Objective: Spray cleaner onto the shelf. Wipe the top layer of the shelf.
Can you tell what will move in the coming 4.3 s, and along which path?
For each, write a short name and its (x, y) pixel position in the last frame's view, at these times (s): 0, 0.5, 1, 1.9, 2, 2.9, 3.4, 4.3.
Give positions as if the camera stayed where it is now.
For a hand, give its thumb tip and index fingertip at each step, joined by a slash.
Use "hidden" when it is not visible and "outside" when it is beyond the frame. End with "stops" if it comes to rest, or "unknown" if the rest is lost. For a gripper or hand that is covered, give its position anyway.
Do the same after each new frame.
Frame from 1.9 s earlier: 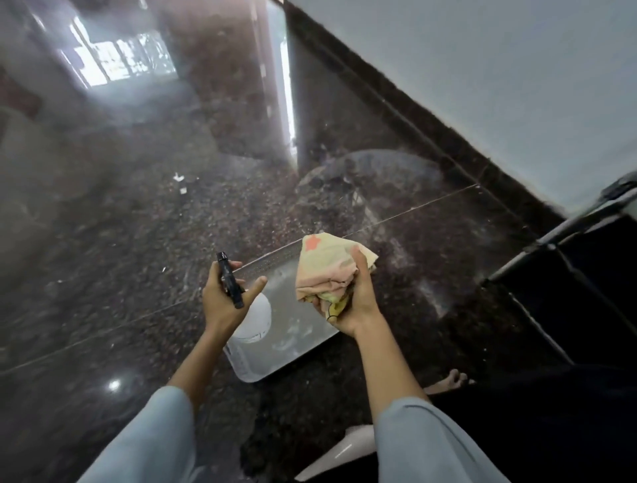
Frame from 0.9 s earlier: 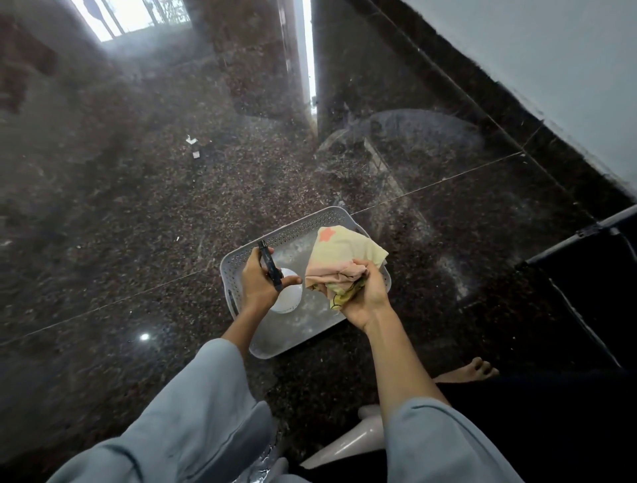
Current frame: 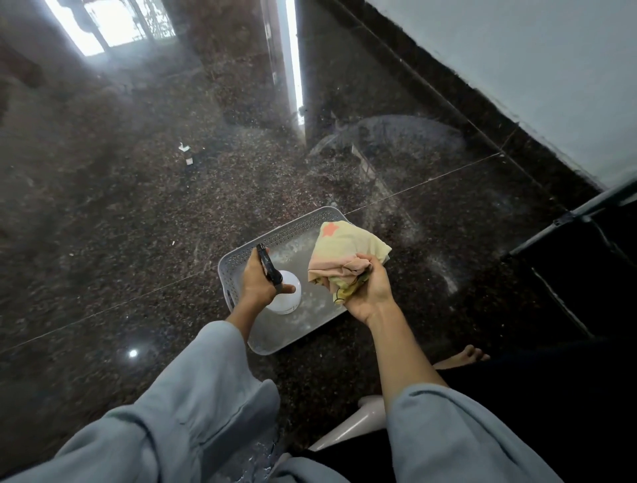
white spray bottle with black nozzle: (278, 283) (294, 320) hidden hidden hidden hidden hidden hidden
yellow and pink cloth: (344, 256) (390, 225) outside outside outside outside outside outside
left hand: (297, 287)/(264, 252) (346, 246)/(294, 185) outside outside outside outside outside outside
right hand: (353, 255)/(335, 251) (408, 231)/(384, 222) outside outside outside outside outside outside

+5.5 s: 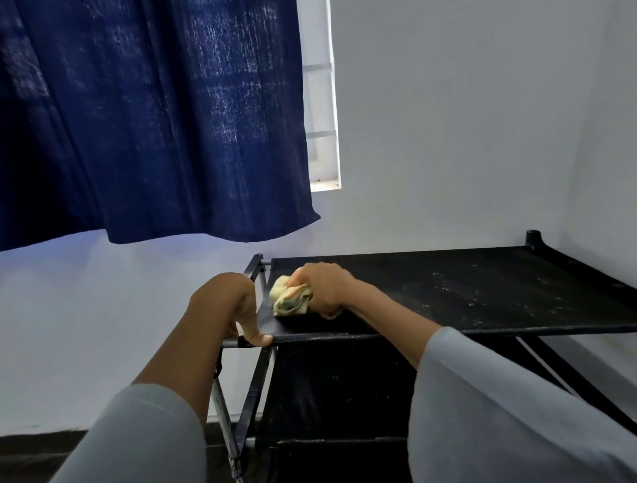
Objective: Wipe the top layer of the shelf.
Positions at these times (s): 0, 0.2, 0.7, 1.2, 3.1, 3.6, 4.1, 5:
yellow and pink cloth: (294, 298) (323, 313) (387, 301) (357, 301) (309, 294) (442, 287) (441, 292) (489, 298)
right hand: (302, 302)/(287, 297) (350, 317)/(308, 312) (397, 304)/(368, 299) (378, 301)/(346, 299) (315, 294)/(311, 289) (429, 287)/(421, 283) (407, 268)/(422, 272) (464, 295)/(459, 282)

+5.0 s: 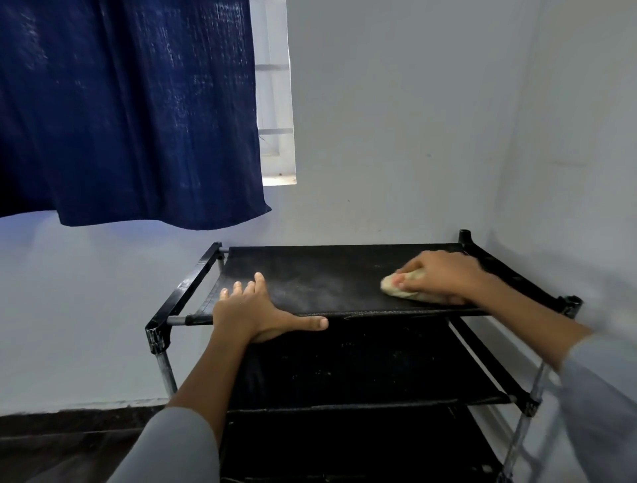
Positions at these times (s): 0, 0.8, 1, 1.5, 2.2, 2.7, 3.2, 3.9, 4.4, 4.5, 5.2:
yellow and pink cloth: (413, 287) (337, 294) (419, 286) (313, 279) (383, 263) (336, 293) (399, 284) (318, 271) (384, 291) (423, 284) (339, 284)
left hand: (325, 325)/(261, 270) (325, 327)/(264, 264) (326, 324)/(271, 270) (325, 322)/(268, 251) (324, 319)/(268, 243) (325, 325)/(267, 245) (326, 323)/(267, 245) (328, 325)/(270, 245) stops
right hand: (392, 283)/(391, 273) (319, 299)/(316, 285) (399, 289)/(396, 276) (298, 275)/(305, 268) (368, 250)/(375, 246) (320, 294)/(317, 280) (377, 282)/(373, 273) (301, 265)/(303, 256) (374, 306)/(359, 294) (412, 300)/(399, 287) (326, 279)/(325, 271)

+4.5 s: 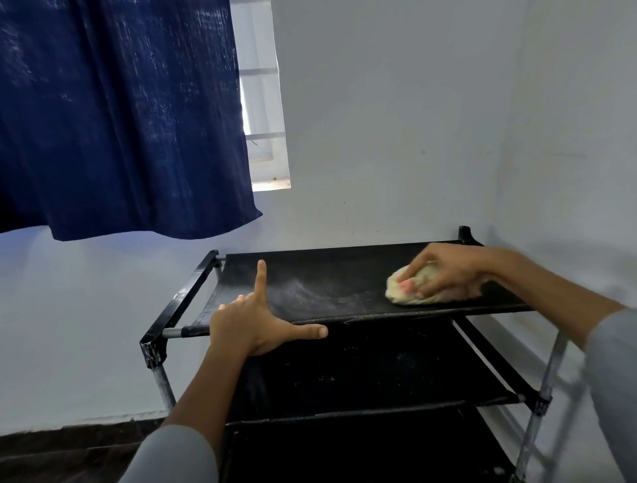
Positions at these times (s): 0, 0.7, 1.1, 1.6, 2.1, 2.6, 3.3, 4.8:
yellow and pink cloth: (423, 285) (337, 288) (442, 283) (414, 278) (396, 268) (446, 288) (402, 291) (404, 289)
left hand: (323, 330)/(264, 253) (325, 330)/(267, 253) (327, 332)/(262, 271) (428, 338)/(362, 262) (428, 337)/(364, 253) (424, 344)/(360, 252) (436, 334)/(361, 252) (435, 312)/(371, 255)
right hand: (412, 301)/(398, 289) (323, 283)/(322, 275) (431, 289)/(418, 271) (403, 287)/(394, 268) (384, 265)/(384, 254) (434, 303)/(413, 284) (397, 302)/(381, 280) (378, 280)/(390, 274)

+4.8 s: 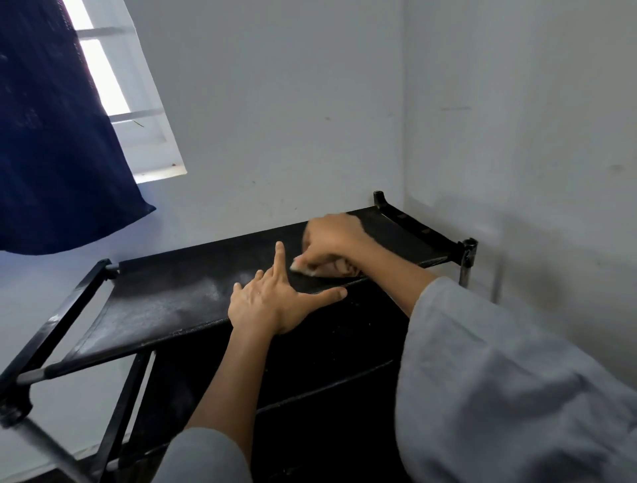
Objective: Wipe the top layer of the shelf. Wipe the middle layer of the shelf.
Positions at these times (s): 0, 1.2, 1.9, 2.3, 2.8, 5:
yellow and pink cloth: (323, 266) (399, 241) (406, 241) (405, 234) (289, 374) (206, 340)
left hand: (346, 286)/(281, 237) (350, 293)/(262, 228) (347, 292)/(251, 226) (338, 323)/(261, 234) (239, 456)/(165, 393) unknown
right hand: (296, 261)/(308, 252) (381, 245)/(387, 233) (387, 248)/(381, 248) (392, 243)/(387, 227) (277, 389)/(269, 361) (188, 343)/(192, 348)

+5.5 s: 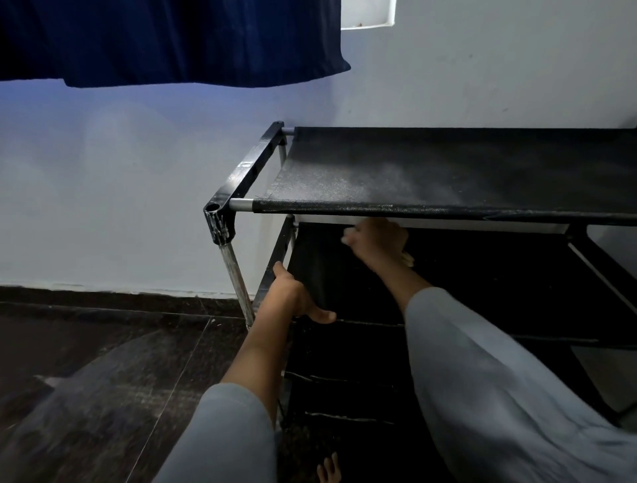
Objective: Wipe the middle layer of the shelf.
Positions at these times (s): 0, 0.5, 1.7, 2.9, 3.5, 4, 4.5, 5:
yellow and pink cloth: (373, 243) (343, 296) (318, 258) (418, 302) (408, 259) (431, 306) (411, 269) (458, 307)
left hand: (331, 310)/(277, 262) (331, 314)/(288, 276) (330, 317)/(298, 271) (325, 320)/(306, 263) (323, 315)/(308, 269) (326, 320)/(319, 268) (436, 338)/(365, 257) (440, 334)/(373, 261)
right hand: (352, 234)/(362, 243) (333, 306)/(311, 287) (313, 273)/(308, 262) (410, 318)/(393, 303) (385, 260)/(389, 252) (422, 318)/(403, 299) (393, 274)/(396, 263) (447, 321)/(431, 304)

